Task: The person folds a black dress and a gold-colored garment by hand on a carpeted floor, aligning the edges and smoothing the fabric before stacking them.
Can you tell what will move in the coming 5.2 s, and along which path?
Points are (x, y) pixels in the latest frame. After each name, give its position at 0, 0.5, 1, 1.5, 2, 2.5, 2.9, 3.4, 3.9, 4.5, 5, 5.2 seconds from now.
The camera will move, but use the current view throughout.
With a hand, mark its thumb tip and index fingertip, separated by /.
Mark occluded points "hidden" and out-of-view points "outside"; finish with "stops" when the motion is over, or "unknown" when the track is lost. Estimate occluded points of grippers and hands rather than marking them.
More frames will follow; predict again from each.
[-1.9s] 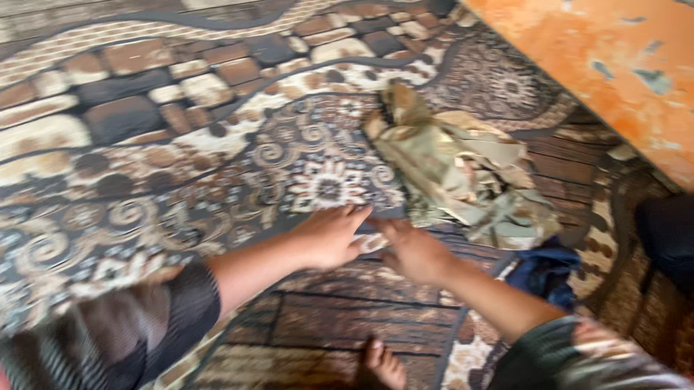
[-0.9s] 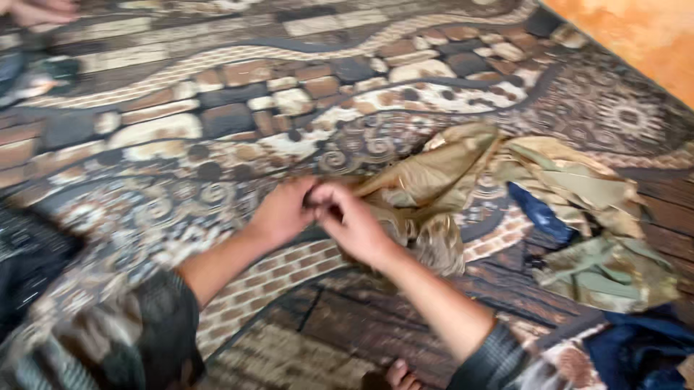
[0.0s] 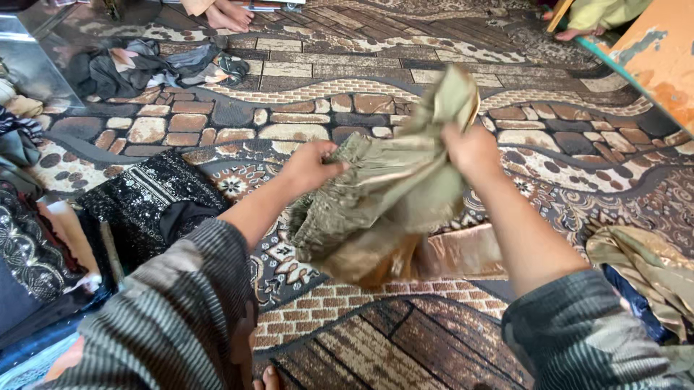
gold satin trousers with black lace trim: (385, 195) (365, 223) (381, 220) (380, 220) (393, 205) (391, 215) (388, 218) (392, 187) (378, 156) (374, 195) (389, 220) (383, 216)
left hand: (346, 169)/(341, 160) (376, 174)/(363, 165) (345, 185)/(337, 175) (377, 150)/(383, 153) (396, 184)/(393, 174) (381, 166)/(379, 149) (378, 184)/(371, 184) (333, 169)/(325, 151) (295, 88)/(294, 60) (312, 136)/(293, 123) (405, 172)/(399, 171) (394, 170)/(393, 168)
right hand: (445, 127)/(458, 145) (383, 169)/(385, 148) (417, 164)/(442, 146) (371, 167)/(384, 151) (411, 137)/(414, 123) (398, 154)/(401, 151) (409, 153)/(406, 155) (477, 116)/(475, 107) (480, 82)/(487, 69) (447, 131)/(455, 143) (433, 121)/(429, 125) (433, 124)/(429, 129)

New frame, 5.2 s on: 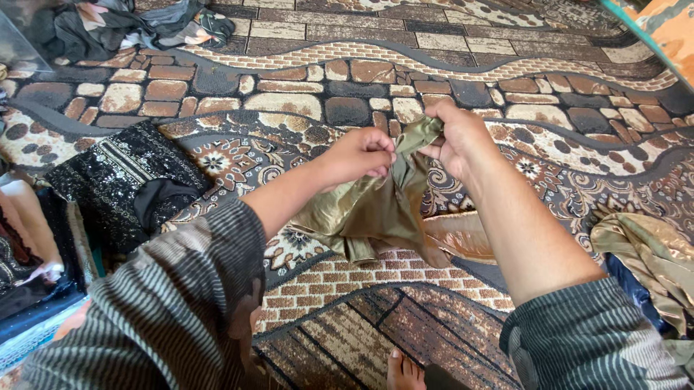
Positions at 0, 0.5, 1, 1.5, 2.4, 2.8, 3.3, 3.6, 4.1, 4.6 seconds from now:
gold satin trousers with black lace trim: (377, 206) (371, 204) (378, 187) (362, 204) (387, 135) (402, 60) (440, 227) (420, 228) (422, 242) (433, 246)
left hand: (389, 157)/(389, 155) (377, 146)/(387, 118) (340, 150)/(315, 156) (361, 119)/(373, 135) (378, 171)/(362, 158) (257, 35)/(252, 21) (304, 211)/(306, 202) (325, 170)/(326, 157) (368, 259)/(378, 250) (352, 249)/(370, 242)
right hand: (433, 106)/(428, 111) (380, 137)/(383, 132) (453, 109)/(461, 106) (363, 184)/(391, 125) (462, 46)/(451, 37) (631, 44)/(607, 25) (632, 277)/(625, 260) (578, 288)/(571, 280) (572, 310)/(592, 318) (491, 293)/(494, 288)

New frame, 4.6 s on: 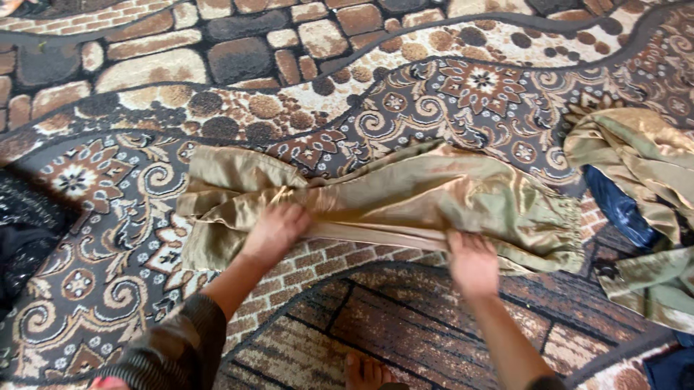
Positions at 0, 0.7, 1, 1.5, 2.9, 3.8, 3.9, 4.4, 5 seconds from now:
gold satin trousers with black lace trim: (380, 204) (388, 222) (386, 223) (390, 183) (360, 209) (373, 216) (370, 214) (373, 221) (373, 220)
left hand: (286, 231)/(305, 217) (205, 266)/(200, 227) (207, 256)/(200, 238) (210, 134)/(202, 115) (250, 192)/(227, 185) (177, 255)/(146, 245) (175, 257)/(144, 250) (166, 260)/(150, 257) (161, 246)/(136, 250)
right hand: (452, 240)/(454, 233) (484, 270)/(490, 241) (390, 289)/(380, 254) (506, 208)/(507, 204) (418, 269)/(436, 236) (505, 269)/(502, 251) (489, 269)/(485, 245) (414, 291)/(411, 279) (419, 290)/(413, 269)

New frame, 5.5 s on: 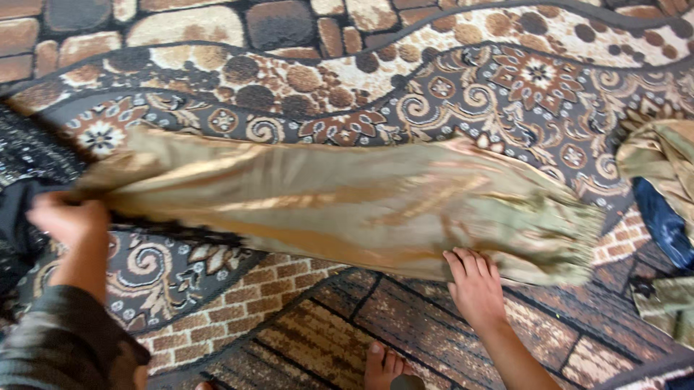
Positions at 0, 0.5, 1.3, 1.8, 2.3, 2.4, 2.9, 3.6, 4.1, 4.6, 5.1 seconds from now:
gold satin trousers with black lace trim: (347, 204) (345, 202) (345, 202) (362, 209) (346, 212) (347, 213) (348, 210) (386, 221) (355, 200) (333, 201) (325, 202)
left hand: (78, 202)/(66, 192) (353, 271)/(368, 243) (380, 245)/(382, 212) (381, 245)/(385, 213) (378, 245)/(383, 213) (382, 243)/(386, 212) (420, 249)/(431, 217) (423, 249)/(434, 219) (424, 235)/(424, 217) (334, 199)/(318, 185) (310, 197)/(284, 159)
right hand: (453, 285)/(448, 253) (505, 284)/(510, 254) (469, 193)/(466, 173) (451, 168)/(459, 144) (445, 240)/(450, 216) (445, 242)/(448, 216) (557, 239)/(571, 225) (610, 249)/(645, 245) (478, 218)/(505, 201) (381, 242)/(386, 212) (418, 235)/(424, 214)

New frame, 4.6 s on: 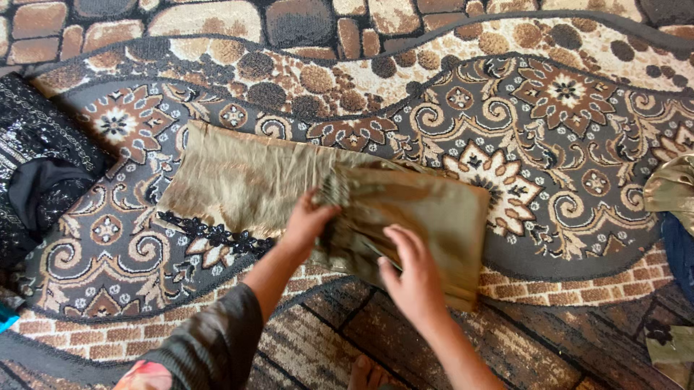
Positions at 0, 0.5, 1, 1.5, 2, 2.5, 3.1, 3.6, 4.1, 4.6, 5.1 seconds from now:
gold satin trousers with black lace trim: (336, 208) (329, 208) (321, 199) (321, 202) (316, 207) (322, 204) (393, 222) (364, 217) (362, 224) (327, 192) (336, 217)
left hand: (337, 208)/(322, 189) (313, 202)/(290, 160) (322, 244)/(328, 215) (302, 231)/(311, 220) (311, 257)/(318, 227) (357, 279)/(364, 243) (391, 259)/(392, 231) (302, 220)/(306, 204) (301, 228)/(275, 202) (315, 202)/(310, 160) (356, 262)/(357, 245)
right hand: (380, 260)/(388, 229) (422, 254)/(431, 232) (395, 282)/(402, 257) (418, 269)/(413, 262) (439, 264)/(448, 252) (435, 254)/(442, 244) (444, 257)/(469, 221) (379, 247)/(382, 220) (409, 237)/(430, 222) (409, 239)/(419, 220) (399, 233)/(395, 237)

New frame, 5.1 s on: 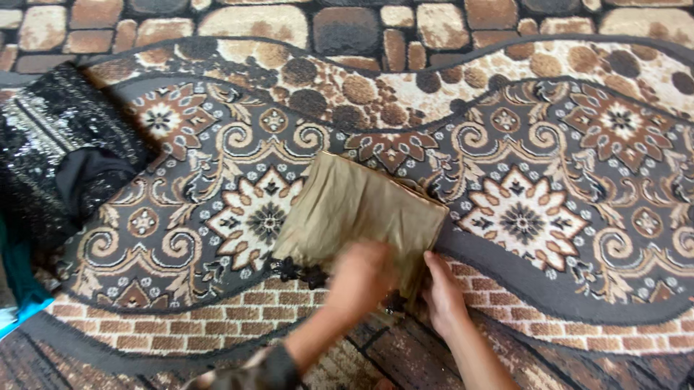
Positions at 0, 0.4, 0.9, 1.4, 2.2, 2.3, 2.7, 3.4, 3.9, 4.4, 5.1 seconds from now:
gold satin trousers with black lace trim: (363, 227) (376, 227) (269, 193) (120, 126) (110, 145) stops
gold satin shirt: outside outside outside outside outside outside outside outside outside outside (392, 216)
navy blue garment: outside outside outside outside outside outside outside outside outside (646, 387) (278, 260)
left hand: (384, 277)/(386, 260) (319, 234)/(322, 232) (129, 199)/(147, 188) outside (189, 185)/(151, 144) (230, 199)/(209, 148) (374, 279)/(418, 227) (503, 366)/(546, 348) (499, 359)/(545, 347) (542, 289)/(526, 292) (279, 200)/(291, 172)
right hand: (429, 252)/(423, 254) (399, 262)/(412, 253) (289, 209)/(307, 173) (116, 98)/(101, 60) (221, 190)/(202, 162) (257, 189)/(238, 160) (438, 302)/(427, 247) outside outside (508, 318)/(508, 320) (469, 323)/(497, 269)

